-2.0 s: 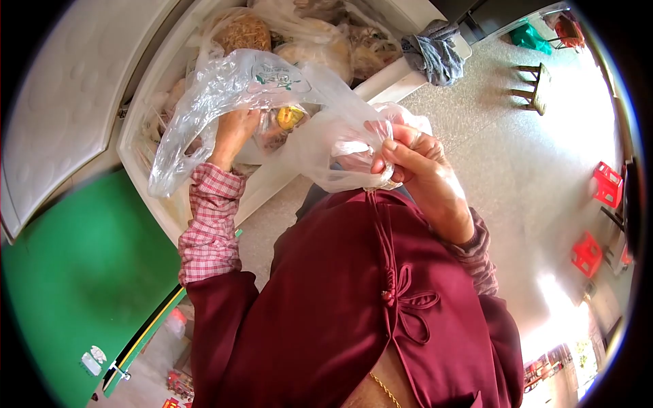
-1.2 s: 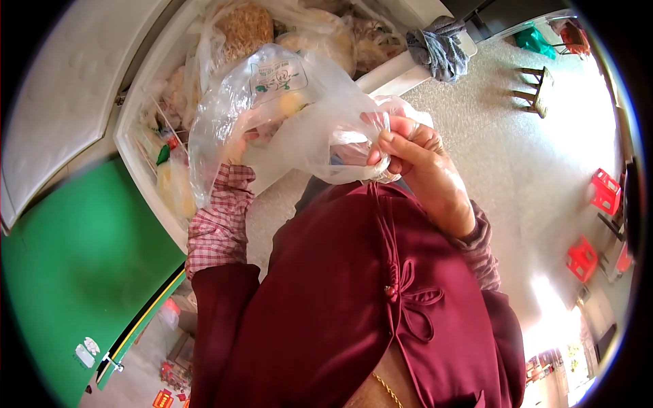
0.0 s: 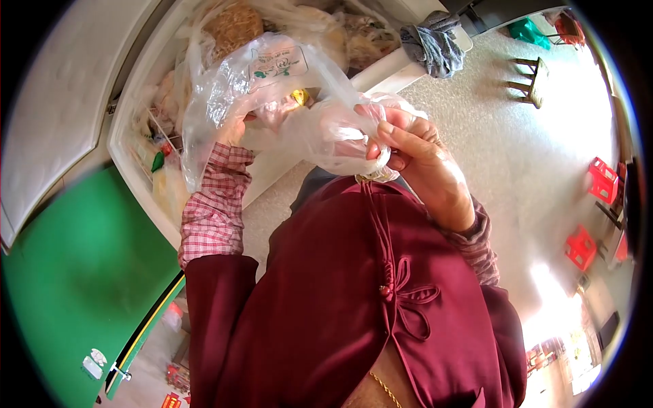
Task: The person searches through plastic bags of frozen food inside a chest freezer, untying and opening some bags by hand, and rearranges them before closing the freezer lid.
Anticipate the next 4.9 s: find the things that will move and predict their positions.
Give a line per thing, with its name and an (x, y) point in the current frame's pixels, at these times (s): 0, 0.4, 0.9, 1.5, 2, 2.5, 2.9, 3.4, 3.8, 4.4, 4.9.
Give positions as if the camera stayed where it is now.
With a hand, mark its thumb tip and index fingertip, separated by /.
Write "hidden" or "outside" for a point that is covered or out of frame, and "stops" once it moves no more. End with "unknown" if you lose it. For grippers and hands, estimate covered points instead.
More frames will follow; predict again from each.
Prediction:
large clear plastic bag with green print: (273, 97) (285, 84) (291, 80) (264, 93) (267, 104) (279, 113) (278, 91) (255, 65) (259, 88) (252, 92) (248, 97)
smiley-print bag of pink meat: (365, 135) (375, 124) (376, 121) (372, 130) (377, 141) (390, 147) (447, 155) (429, 162) (426, 160) (402, 150) (405, 151)
wrapped frozen meat with yellow label: hidden hidden hidden (261, 80) (261, 80) (261, 80) (261, 80) (268, 69) (273, 62) (264, 93) (220, 87)
left hand: (261, 94)/(273, 87) (267, 105)/(271, 97) (267, 98)/(264, 88) (219, 74)/(215, 60) (225, 62)/(213, 31) (236, 58)/(250, 35) (259, 108)/(258, 81) (270, 78)/(261, 59) (259, 87)/(257, 65) (230, 86)/(247, 66) (191, 81)/(195, 71)
right hand: (387, 126)/(360, 119) (397, 109)/(373, 96) (393, 101)/(372, 89) (401, 108)/(383, 101) (422, 123)/(400, 116) (448, 143)/(425, 130) (507, 160)/(486, 135) (486, 170)/(467, 149) (465, 168)/(447, 150) (447, 160)/(429, 145) (453, 161)/(436, 148)

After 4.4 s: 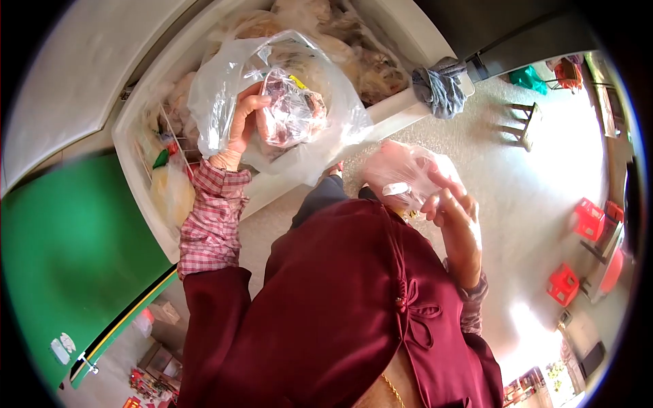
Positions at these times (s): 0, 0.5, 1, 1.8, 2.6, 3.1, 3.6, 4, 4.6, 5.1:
large clear plastic bag with green print: (278, 107) (275, 111) (274, 104) (266, 87) (269, 109) (267, 94) (273, 105) (292, 94) (201, 116) (182, 130)
smiley-print bag of pink meat: (406, 178) (408, 180) (403, 179) (405, 183) (407, 205) (261, 212) (334, 181) (335, 183) (223, 146) (212, 146)
wrapped frozen meat with yellow label: (290, 110) (252, 96) (264, 77) (283, 87) (271, 106) hidden hidden hidden hidden hidden
left hand: (261, 97)/(276, 82) (225, 84)/(229, 76) (268, 59)/(278, 42) (277, 105)/(280, 84) (375, 198)/(375, 168) (353, 173)/(349, 164) (274, 136)/(264, 125) (290, 91)/(291, 91) (179, 180)/(188, 156) (164, 171)/(178, 132)
right hand: (445, 190)/(430, 176) (449, 191)/(435, 180) (442, 190)/(431, 177) (440, 199)/(433, 183) (573, 283)/(531, 156) (296, 75)/(254, 101) (374, 164)/(351, 150) (397, 185)/(376, 162) (229, 80)/(251, 71) (204, 147)/(216, 138)

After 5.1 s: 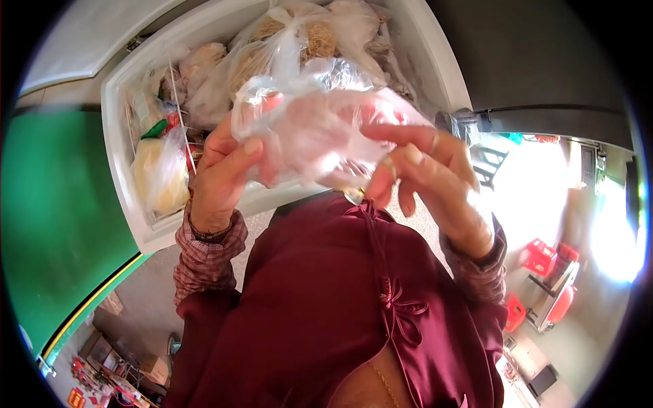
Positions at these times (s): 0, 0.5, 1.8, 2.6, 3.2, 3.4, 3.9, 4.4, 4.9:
large clear plastic bag with green print: (296, 102) (319, 115) (329, 124) (321, 110) (351, 99) (351, 99) (351, 111) (376, 119) (383, 131)
smiley-print bag of pink meat: (342, 138) (411, 162) (452, 93) (411, 104) stops
knotted smiley-print bag of dark meat: (324, 132) (324, 132) (324, 132) (324, 132) (324, 132) (324, 132) (324, 132) (319, 143) (317, 144)
left hand: (255, 144)/(276, 102) (250, 143)/(253, 109) (292, 151)/(277, 138) (316, 143)/(305, 131) (346, 117)/(340, 78) (370, 108)/(363, 69) (290, 109)/(289, 87) (313, 135)/(308, 126) (318, 117)/(319, 118)
right hand: (412, 150)/(370, 136) (471, 161)/(442, 154) (501, 89)/(482, 80) (441, 117)/(436, 115) (401, 122)/(415, 93) (372, 139)/(377, 120) (460, 136)/(437, 121) (443, 157)/(418, 138) (449, 156)/(423, 140)

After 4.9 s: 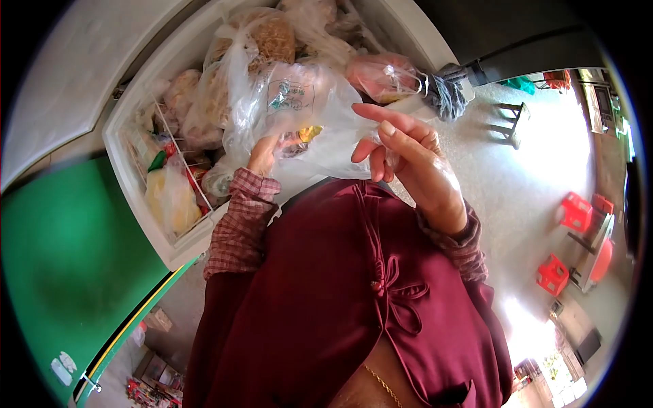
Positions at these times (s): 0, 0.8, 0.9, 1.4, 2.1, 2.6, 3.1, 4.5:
large clear plastic bag with green print: (301, 122) (327, 117) (329, 126) (326, 147) (304, 161) (306, 154) (310, 152) (335, 138)
knotted smiley-print bag of dark meat: (296, 141) (292, 130) (292, 128) (272, 138) (266, 146) (265, 146) (271, 126) (300, 139)
left hand: (287, 115)/(292, 115) (289, 129)/(264, 118) (290, 142)/(272, 123) (274, 151)/(253, 117) (256, 157)/(236, 116) (236, 139)/(234, 109) (229, 128)/(244, 110) (287, 128)/(277, 104)
right hand: (386, 126)/(357, 115) (415, 100)/(383, 86) (408, 94)/(380, 81) (387, 134)/(371, 120) (325, 127)/(322, 131) (328, 109)/(325, 119) (339, 123)/(333, 106) (338, 127)/(333, 118)

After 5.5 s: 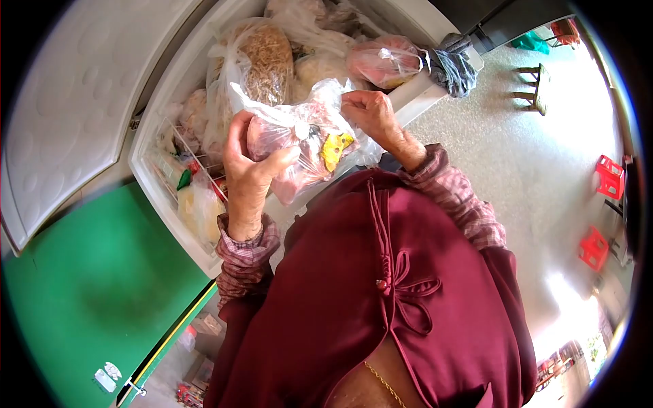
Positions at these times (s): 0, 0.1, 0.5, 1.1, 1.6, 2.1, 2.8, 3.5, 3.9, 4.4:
large clear plastic bag with green print: (337, 122) (342, 127) (344, 131) (296, 131) (328, 129) (222, 143) (327, 120) (312, 138) (329, 121) (279, 138)
smiley-print bag of pink meat: (385, 61) (385, 61) (385, 61) (385, 61) (385, 61) (385, 61) (385, 61) (380, 62) (381, 56) outside
knotted smiley-print bag of dark meat: (296, 148) (293, 147) (282, 147) (312, 151) (316, 137) (280, 136) (302, 130) (302, 129) (301, 129) (286, 137)
left hand: (291, 148)/(267, 113) (288, 146)/(261, 111) (277, 157)/(254, 111) (309, 168)/(315, 133) (303, 146)/(291, 123) (198, 206)/(171, 204) (233, 253)/(202, 240) (212, 253)/(202, 254) (212, 244)/(197, 233) (201, 238)/(201, 231)
right hand: (344, 108)/(342, 105) (344, 111)/(344, 104) (376, 111)/(368, 99) (332, 92)/(312, 88) (466, 83)/(402, 45) outside (449, 89)/(451, 69) (389, 50)/(392, 51) (389, 40)/(384, 39) outside

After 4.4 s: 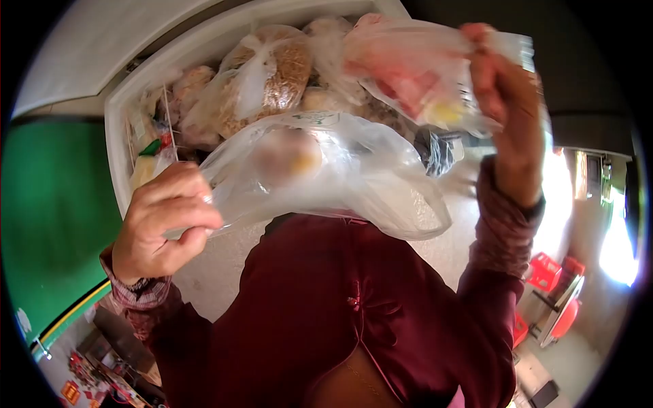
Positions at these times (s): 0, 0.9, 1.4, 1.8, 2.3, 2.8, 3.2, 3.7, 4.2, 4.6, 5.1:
large clear plastic bag with green print: (316, 168) (249, 157) (368, 151) (367, 147) (319, 159) (323, 159) (338, 151) (323, 170) (310, 160) (319, 160) (309, 138)
smiley-print bag of pink meat: (418, 76) (270, 134) (350, 152) (351, 158) (307, 165) (316, 162) (320, 141) (306, 164) (316, 156) (323, 153) (309, 138)
left hand: (199, 226)/(208, 221) (215, 233)/(217, 238) (276, 193)/(276, 140) (275, 188)/(276, 179) (279, 216)/(278, 205) (295, 219)/(285, 207) (241, 154)/(244, 145) (270, 184)/(258, 176) (286, 189)/(277, 178) (277, 188)/(289, 179) (269, 174)/(275, 166)
right hand: (496, 54)/(469, 41) (283, 138)/(269, 145) (294, 201)/(288, 217) (285, 212)/(280, 207) (399, 169)/(412, 147) (365, 109)/(368, 96) (411, 73)/(393, 60) (373, 158)/(374, 126) (341, 204)/(339, 188) (433, 165)/(426, 141) (427, 157)/(409, 104)

